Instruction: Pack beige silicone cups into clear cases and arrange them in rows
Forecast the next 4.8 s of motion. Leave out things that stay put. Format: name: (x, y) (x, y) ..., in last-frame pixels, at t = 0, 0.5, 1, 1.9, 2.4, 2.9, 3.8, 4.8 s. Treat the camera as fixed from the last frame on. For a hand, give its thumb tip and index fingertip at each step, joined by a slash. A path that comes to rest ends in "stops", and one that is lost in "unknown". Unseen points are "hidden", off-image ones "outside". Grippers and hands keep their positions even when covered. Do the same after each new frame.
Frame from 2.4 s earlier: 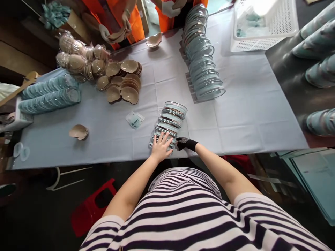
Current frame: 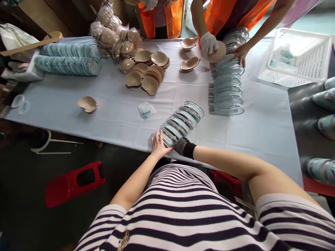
stack of filled clear cases: (182, 123) (184, 120) (178, 134) (254, 155) hidden hidden hidden (283, 128)
clasped pair of beige silicone cups: (87, 104) (87, 104) (87, 104) (87, 104) (87, 104) (87, 104) hidden (163, 87)
left hand: (172, 148)/(162, 130) (173, 148)/(159, 132) (166, 147)/(168, 143) (255, 137)/(263, 147) (238, 137)/(235, 137) (128, 137)/(127, 137) unknown

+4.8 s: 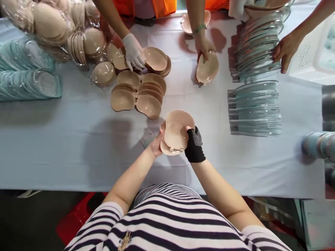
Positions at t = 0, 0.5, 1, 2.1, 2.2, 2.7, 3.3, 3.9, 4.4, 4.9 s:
clasped pair of beige silicone cups: (177, 132) (180, 131) (175, 144) (170, 171) (170, 173) (170, 173) (170, 164) (172, 163) (170, 157) (170, 156)
left hand: (163, 127)/(176, 127) (166, 135)/(173, 131) (155, 142)/(166, 147) (169, 173)/(170, 170) (170, 176)/(171, 174) (175, 177)/(174, 178) (173, 171)/(171, 177) (172, 170)/(171, 177) (158, 164)/(156, 153) (166, 159)/(163, 158)
right hand: (187, 127)/(186, 126) (195, 127)/(193, 127) (190, 138)/(189, 134) (180, 157)/(179, 150) (180, 158)/(180, 150) (179, 157)/(184, 152) (178, 159)/(183, 156) (179, 161)/(180, 156) (178, 163)/(178, 164) (169, 148)/(168, 145)

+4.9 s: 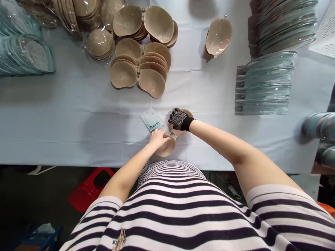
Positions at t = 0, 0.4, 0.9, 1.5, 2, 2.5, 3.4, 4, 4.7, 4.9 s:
clasped pair of beige silicone cups: (174, 134) (174, 145) (174, 155) (174, 171) (171, 173) (172, 173) (172, 173) (172, 173) (181, 174) (174, 159)
left hand: (170, 138)/(166, 137) (167, 140)/(167, 141) (170, 147)/(169, 147) (172, 166)/(169, 167) (173, 170)/(166, 171) (172, 169)/(167, 170) (171, 169)/(169, 171) (172, 170)/(168, 171) (180, 170)/(177, 172) (181, 150)/(177, 155)
right hand: (172, 128)/(172, 125) (179, 140)/(179, 139) (183, 143)/(179, 144) (178, 156)/(175, 157) (174, 158)/(170, 158) (174, 158)/(170, 158) (174, 160)/(172, 161) (175, 159)/(170, 159) (181, 161)/(178, 161) (198, 124)/(195, 112)

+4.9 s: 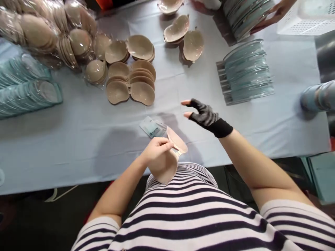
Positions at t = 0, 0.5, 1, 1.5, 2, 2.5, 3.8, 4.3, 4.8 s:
clasped pair of beige silicone cups: (170, 155) (169, 125) (172, 124) (170, 128) (169, 129) (165, 123) (145, 160) (129, 178) (108, 179)
left hand: (174, 145)/(173, 151) (170, 144)/(175, 141) (157, 144)/(167, 142) (153, 141)/(157, 145) (152, 142)/(157, 148) (155, 136)/(157, 144) (108, 225)/(113, 205) (92, 233)/(98, 221) (61, 224)/(76, 218)
right hand: (184, 118)/(181, 109) (179, 132)/(173, 119) (180, 134)/(176, 119) (178, 134)/(172, 123) (177, 134)/(169, 128) (171, 136)/(169, 120) (125, 216)/(136, 201) (89, 231)/(100, 218) unknown

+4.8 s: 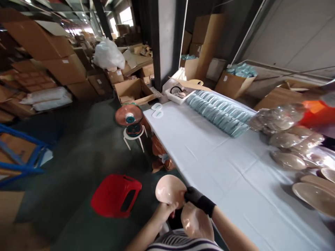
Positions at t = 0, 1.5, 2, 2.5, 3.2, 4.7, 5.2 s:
clasped pair of beige silicone cups: (183, 205) (231, 170) stops
clear plastic bag with beige cups: hidden (189, 88) (191, 128) (192, 144) (190, 148) hidden (195, 132)
left hand: (177, 200)/(174, 209) (187, 85)/(187, 88) (185, 141)/(188, 143) (186, 135)/(191, 133) (186, 135)/(183, 137) unknown

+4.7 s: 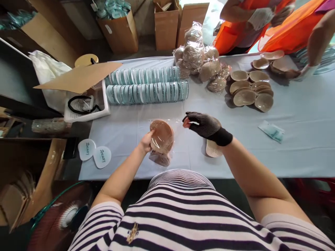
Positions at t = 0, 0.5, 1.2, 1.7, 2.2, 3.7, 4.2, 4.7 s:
clear plastic bag with beige cups: hidden (163, 137) (163, 141) (168, 139) (164, 131) stops
right hand: (184, 124)/(182, 127) (169, 146)/(170, 146) (173, 156)/(173, 155) (166, 154)/(165, 156) (186, 163)/(186, 165) unknown

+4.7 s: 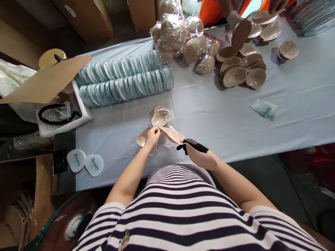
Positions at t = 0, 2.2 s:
left hand: (159, 130)/(159, 135) (144, 138)/(145, 133)

